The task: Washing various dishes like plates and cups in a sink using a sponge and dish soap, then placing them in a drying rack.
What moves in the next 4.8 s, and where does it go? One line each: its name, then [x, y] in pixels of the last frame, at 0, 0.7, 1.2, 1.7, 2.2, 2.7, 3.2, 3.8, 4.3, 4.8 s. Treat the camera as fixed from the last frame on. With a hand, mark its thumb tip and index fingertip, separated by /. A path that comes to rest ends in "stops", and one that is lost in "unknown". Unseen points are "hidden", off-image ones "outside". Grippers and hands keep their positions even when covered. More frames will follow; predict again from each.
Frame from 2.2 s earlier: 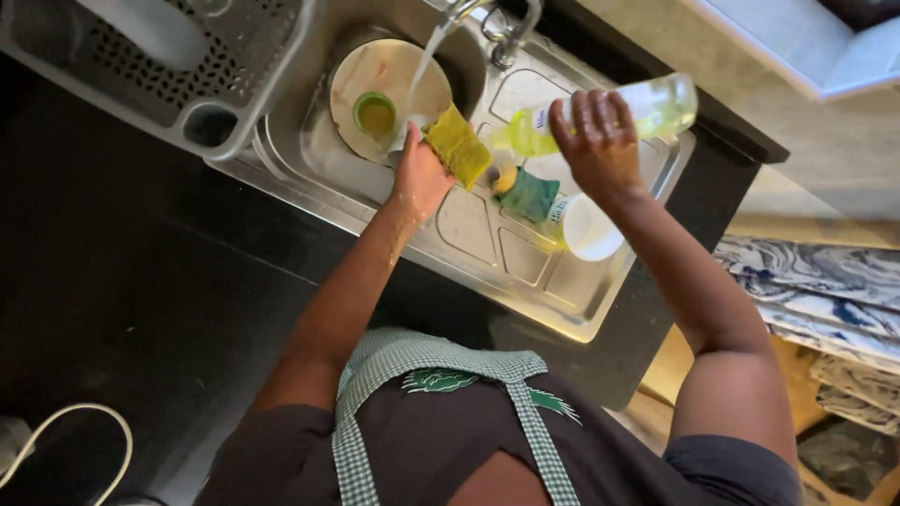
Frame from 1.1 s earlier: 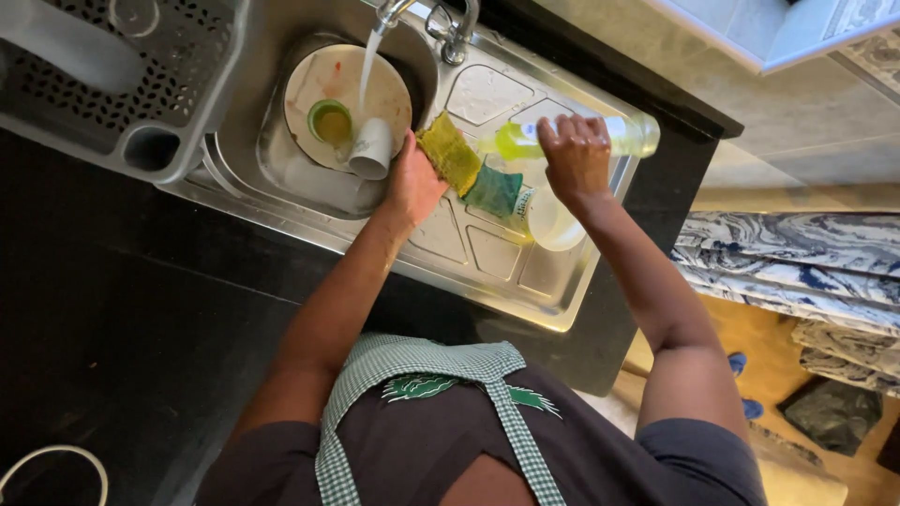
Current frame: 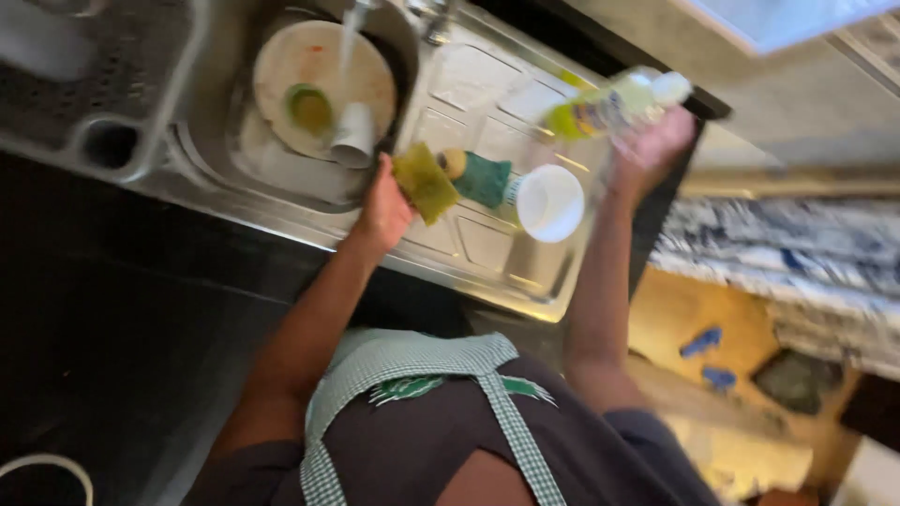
yellow-green sponge: [425, 183] [452, 193] [455, 202] [421, 170] [368, 95] [355, 72] [354, 84] hidden hidden [360, 56]
glass cup with green sleeve: [308, 108] [324, 114] [304, 85] [317, 35] [348, 61] [340, 67] [336, 55] [341, 57] [355, 95] [361, 52]
left hand: [385, 154]/[422, 150] [313, 76]/[304, 107] [326, 101]/[264, 67] [345, 61]/[285, 24] [363, 65]/[320, 42] [354, 50]/[321, 26] [333, 34]/[333, 41] [331, 34]/[332, 39] [321, 56]/[343, 57] [329, 43]/[342, 54]
right hand: [614, 133]/[678, 104] [449, 195]/[446, 172] [453, 207]/[453, 185] [422, 195]/[423, 153] [358, 104]/[350, 103] [335, 76]/[346, 87] [351, 103]/[335, 90] [335, 102]/[353, 101] [360, 45]/[365, 58] [337, 114]/[335, 77]

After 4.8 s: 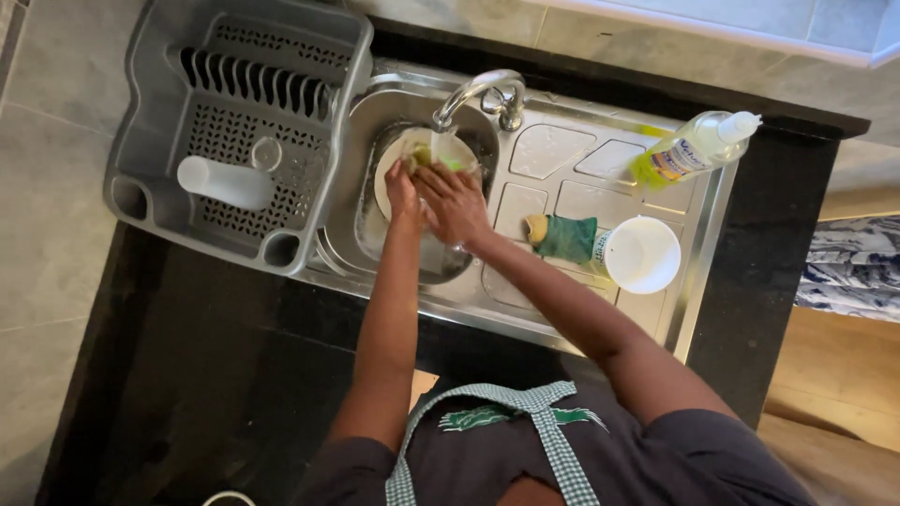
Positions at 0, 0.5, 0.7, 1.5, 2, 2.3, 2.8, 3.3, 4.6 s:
yellow-green sponge: [423, 157] [452, 149] [466, 122] [571, 188] [571, 188] [571, 188] [571, 188] [571, 188] [571, 161]
glass cup with green sleeve: [429, 152] [418, 154] [430, 155] [415, 152] [426, 152] [423, 160] [423, 140] [434, 148] [266, 113]
left hand: [407, 151]/[418, 156] [437, 173]/[428, 161] [437, 162]/[441, 168] [384, 158]/[400, 147] [381, 131]/[399, 128] [387, 137]/[402, 128] [391, 144]/[413, 146] [399, 146]/[420, 153] [403, 116]/[393, 107]
right hand: [415, 204]/[411, 176] [438, 136]/[447, 113] [460, 130]/[466, 105] [436, 132]/[432, 133] [429, 141]/[429, 137] [422, 145]/[432, 147] [443, 141]/[443, 123] [469, 130]/[455, 118] [564, 183]/[581, 149]

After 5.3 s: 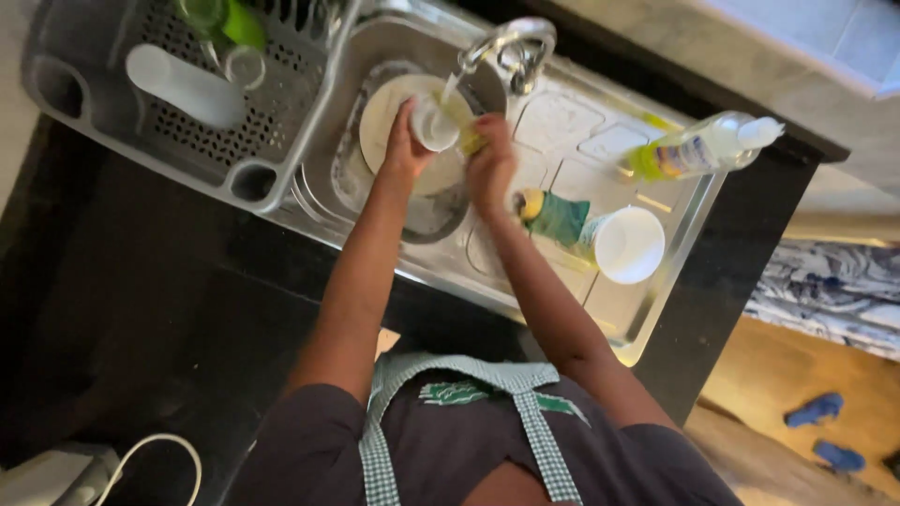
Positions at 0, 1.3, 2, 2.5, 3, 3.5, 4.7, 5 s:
yellow-green sponge: [472, 138] [420, 109] [438, 88] [452, 70] hidden hidden [509, 133] [559, 151]
white mug: [435, 124] [420, 77] [427, 118] [437, 115] [419, 103] [451, 94] [461, 87] [430, 73]
left hand: [417, 95]/[413, 101] [410, 52]/[424, 62] [406, 93]/[424, 91] [409, 82]/[420, 92] [389, 62]/[415, 81] [434, 88]/[426, 82] [457, 88]/[446, 88] [452, 101]/[443, 110]
right hand: [476, 144]/[477, 137] [424, 107]/[434, 100] [440, 70]/[442, 84] [446, 101]/[452, 77] [417, 120]/[419, 87] [454, 77]/[426, 81] [527, 100]/[502, 109] [549, 135]/[565, 132]

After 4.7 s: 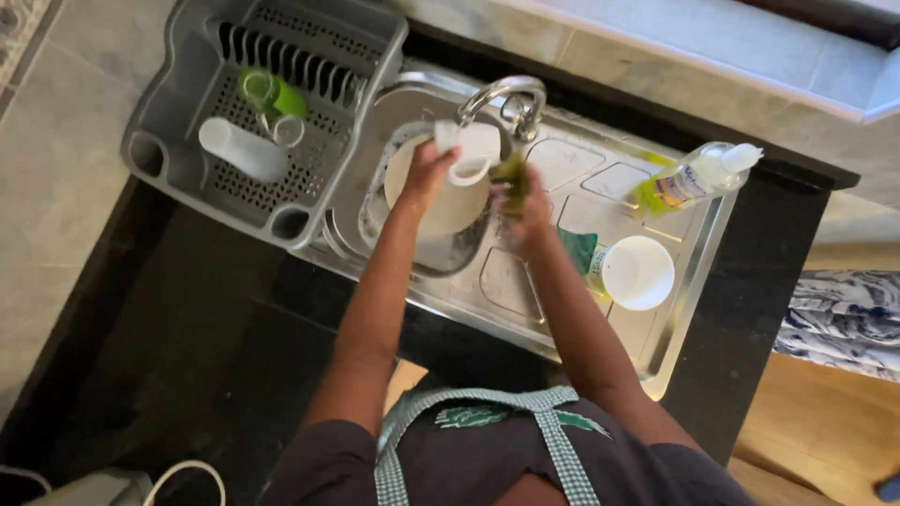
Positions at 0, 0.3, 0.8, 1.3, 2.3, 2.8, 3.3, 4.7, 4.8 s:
yellow-green sponge: [510, 183] [562, 198] [574, 211] [574, 211] [574, 211] [584, 207] [554, 195] hidden hidden
white mug: [468, 146] [438, 137] [430, 147] [439, 161] [277, 181] hidden hidden [242, 158] [242, 158]
frosted plastic tumbler: [432, 255] [432, 255] [432, 255] [432, 255] [432, 255] [432, 255] [423, 256] [426, 116] [438, 116]
left hand: [466, 147]/[457, 147] [462, 158]/[455, 167] [463, 164]/[461, 159] [421, 150]/[430, 148] [259, 179]/[270, 188] [438, 254]/[434, 237] [424, 265]/[422, 225] [427, 100]/[412, 103] [448, 115]/[426, 95]
right hand: [530, 154]/[507, 163] [555, 184]/[571, 181] [507, 188]/[503, 176] [438, 167]/[458, 129] [516, 205]/[514, 184] [578, 223]/[593, 199] [560, 192]/[560, 184] [454, 180]/[441, 148] [454, 164]/[449, 152]

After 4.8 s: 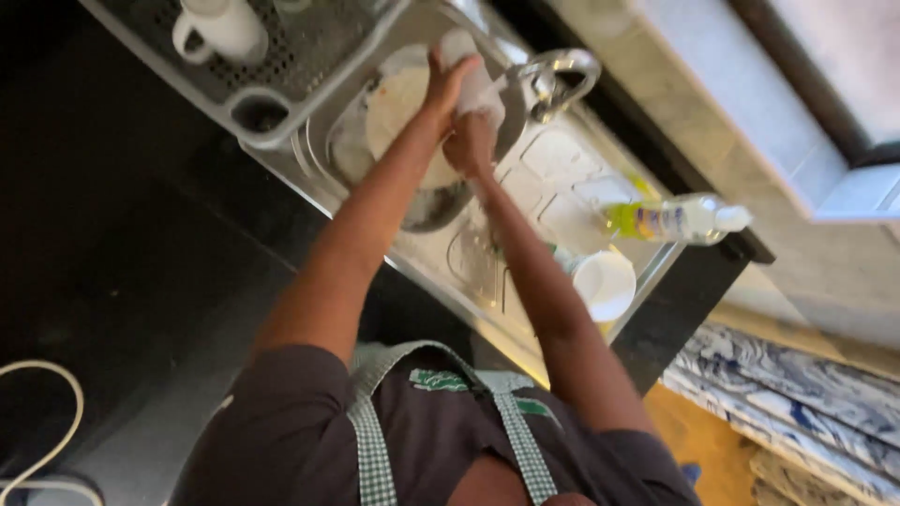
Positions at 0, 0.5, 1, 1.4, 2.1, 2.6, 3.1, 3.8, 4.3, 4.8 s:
yellow-green sponge: hidden hidden hidden [462, 98] [433, 109] [491, 74] [542, 192] [573, 227] stops
frosted plastic tumbler: [471, 79] [455, 90] [447, 92] [456, 117] [435, 75] [465, 113] [465, 113] [448, 114] [461, 131] [296, 56]
left hand: [473, 80]/[455, 45] [460, 66]/[433, 42] [453, 64]/[421, 55] [464, 114]/[446, 81] [442, 104]/[444, 96] [446, 91]/[465, 91] [430, 93]/[480, 108] [393, 103]/[418, 103] [434, 115]/[419, 84] [292, 41]/outside
right hand: [462, 136]/[461, 121] [452, 138]/[450, 136] [444, 121]/[445, 102] [451, 114]/[468, 106] [432, 95]/[468, 73] [457, 74]/[492, 63] [524, 177]/[542, 171] [484, 82]/[485, 60] [482, 100]/[467, 90] [531, 171]/[520, 156]

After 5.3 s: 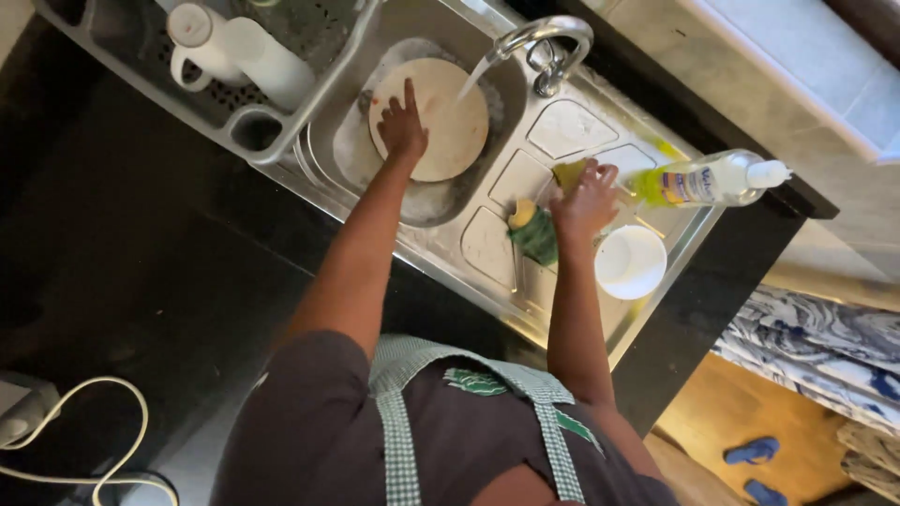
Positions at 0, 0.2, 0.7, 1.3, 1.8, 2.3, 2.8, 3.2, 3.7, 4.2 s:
yellow-green sponge: [574, 177] [575, 179] [467, 109] [427, 61] [448, 45] [422, 47] [421, 62] [437, 62] [457, 62] [476, 63]
clear drinking glass: [426, 101] [426, 101] [427, 93] [425, 48] [450, 40] [467, 20] [456, 49] [475, 66] [493, 80] [488, 111]
left hand: [428, 127]/[404, 76] [435, 132]/[406, 81] [415, 86]/[399, 63] [415, 18]/[428, 31] [435, 28]/[425, 25] [425, 0]/[435, 4] [418, 17]/[423, 37] [446, 29]/[419, 28] [442, 40]/[448, 45] [445, 59]/[459, 71]
right hand: [554, 197]/[591, 166] [561, 204]/[586, 167] [470, 98]/[475, 89] [424, 128]/[423, 70] [437, 76]/[440, 78] [422, 93]/[420, 63] [406, 109]/[406, 86] [419, 106]/[425, 90] [406, 93]/[416, 89] [442, 60]/[463, 71]

